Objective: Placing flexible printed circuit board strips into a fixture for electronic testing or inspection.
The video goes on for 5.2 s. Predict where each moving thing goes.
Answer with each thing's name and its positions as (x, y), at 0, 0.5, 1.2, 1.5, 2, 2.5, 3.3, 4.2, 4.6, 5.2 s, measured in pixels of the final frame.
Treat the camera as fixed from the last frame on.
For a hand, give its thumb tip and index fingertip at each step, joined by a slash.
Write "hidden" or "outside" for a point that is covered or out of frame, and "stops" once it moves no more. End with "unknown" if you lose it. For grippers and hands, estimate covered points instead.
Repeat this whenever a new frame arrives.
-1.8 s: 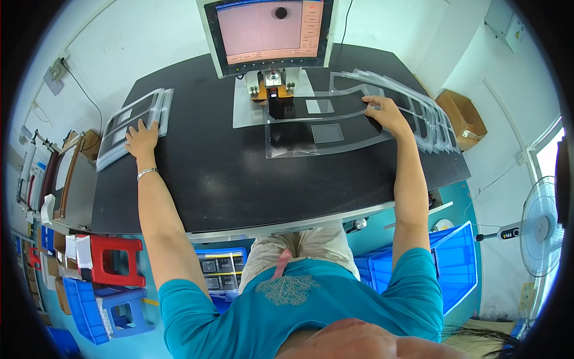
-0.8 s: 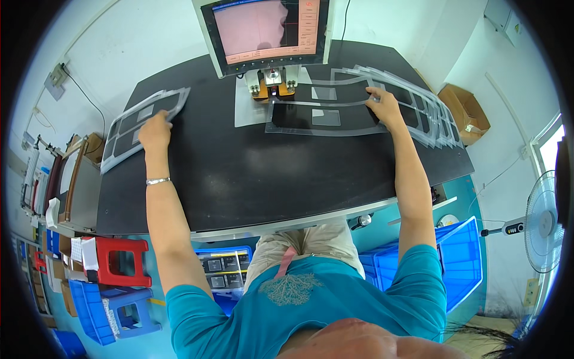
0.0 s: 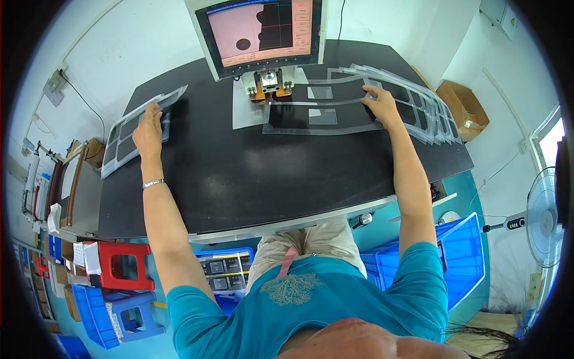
clear film sheet with two black panels: (321, 103) (324, 91) (325, 91) (350, 90) (356, 91) (358, 91) stops
clear film sheet with two black panels: (138, 123) (144, 126) (166, 117) (213, 137) (231, 130) (231, 130) (225, 120) (221, 110) (220, 106) (218, 105)
left hand: (159, 111)/(155, 105) (165, 113)/(163, 111) (204, 109)/(205, 105) (261, 146)/(274, 137) (279, 149)/(290, 140) (280, 152)/(291, 135) (277, 131)/(283, 116) (244, 125)/(259, 113) (244, 122)/(257, 107) (238, 119)/(249, 105)
right hand: (364, 100)/(364, 87) (365, 91)/(369, 79) (362, 92)/(368, 81) (387, 95)/(393, 81) (380, 93)/(385, 81) (353, 96)/(358, 81) (348, 106)/(351, 94) (347, 106)/(351, 95) (348, 106)/(351, 95) (332, 101)/(332, 97)

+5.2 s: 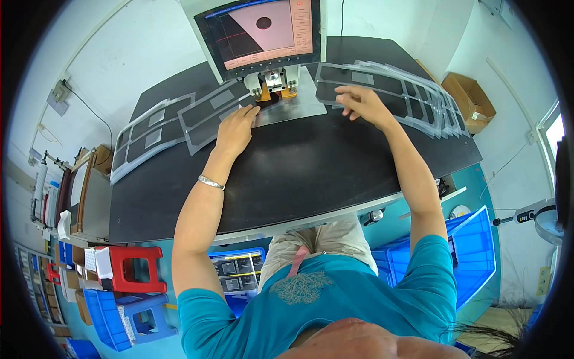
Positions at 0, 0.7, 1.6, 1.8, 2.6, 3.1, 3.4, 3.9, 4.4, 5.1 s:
clear film sheet with two black panels: (225, 108) (330, 117) (328, 116) (329, 114) (327, 102) (329, 93) (330, 89) stops
clear film sheet with two black panels: (154, 127) (154, 127) (181, 121) (180, 118) (199, 126) (199, 124) (199, 125) (201, 125) (212, 127) (212, 127)
left hand: (245, 120)/(256, 106) (201, 137)/(212, 113) (207, 115)/(216, 99) (202, 114)/(213, 94) (238, 128)/(246, 118) (238, 127)/(246, 115) (233, 129)/(246, 115) (238, 128)/(246, 115) (248, 135)/(259, 121) (250, 136)/(260, 121)
right hand: (338, 99)/(338, 95) (372, 100)/(367, 90) (369, 99)/(365, 86) (368, 97)/(365, 84) (370, 94)/(369, 79) (370, 88)/(373, 73) (370, 85)/(374, 71) stops

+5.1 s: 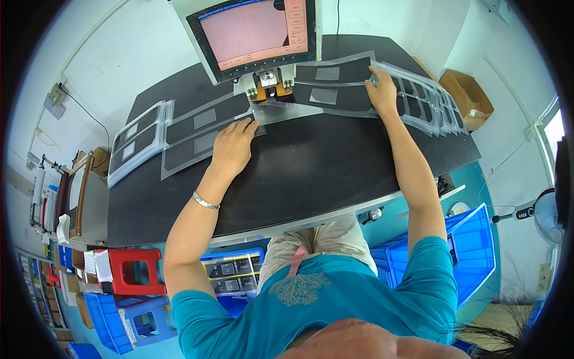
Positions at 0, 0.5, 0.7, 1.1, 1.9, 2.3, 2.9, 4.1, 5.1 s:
clear film sheet with two black panels: (326, 84) (325, 84) (325, 84) (332, 84) (357, 87) (369, 89) stops
clear film sheet with two black panels: (205, 130) (206, 130) (206, 130) (206, 131) (230, 132) (231, 132) (226, 121) (222, 107) (228, 117)
left hand: (245, 137)/(255, 122) (249, 136)/(255, 123) (250, 135)/(255, 121) (251, 136)/(255, 123) (278, 146)/(284, 131) (276, 150)/(283, 132) (274, 131)/(277, 112) (249, 119)/(259, 107) (258, 128)/(271, 112)
right hand: (367, 80)/(370, 66) (366, 81)/(369, 67) (367, 81)/(370, 66) (374, 80)/(377, 63) (356, 95)/(357, 80) (372, 100)/(376, 89) (370, 99)/(375, 88) (370, 100)/(374, 88) (330, 101)/(327, 97)

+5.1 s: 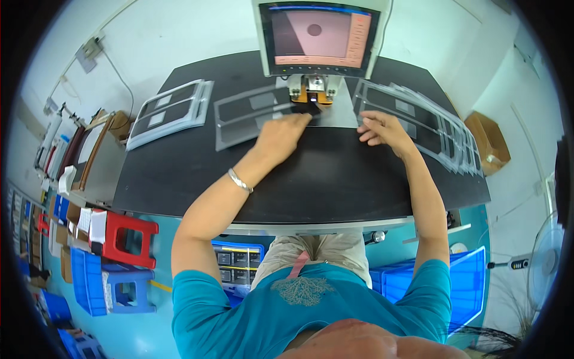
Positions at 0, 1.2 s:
clear film sheet with two black panels: (265, 111) (353, 129)
left hand: (292, 129)/(308, 117) (184, 110)/(177, 114)
right hand: (364, 119)/(361, 114) (398, 122)/(394, 110)

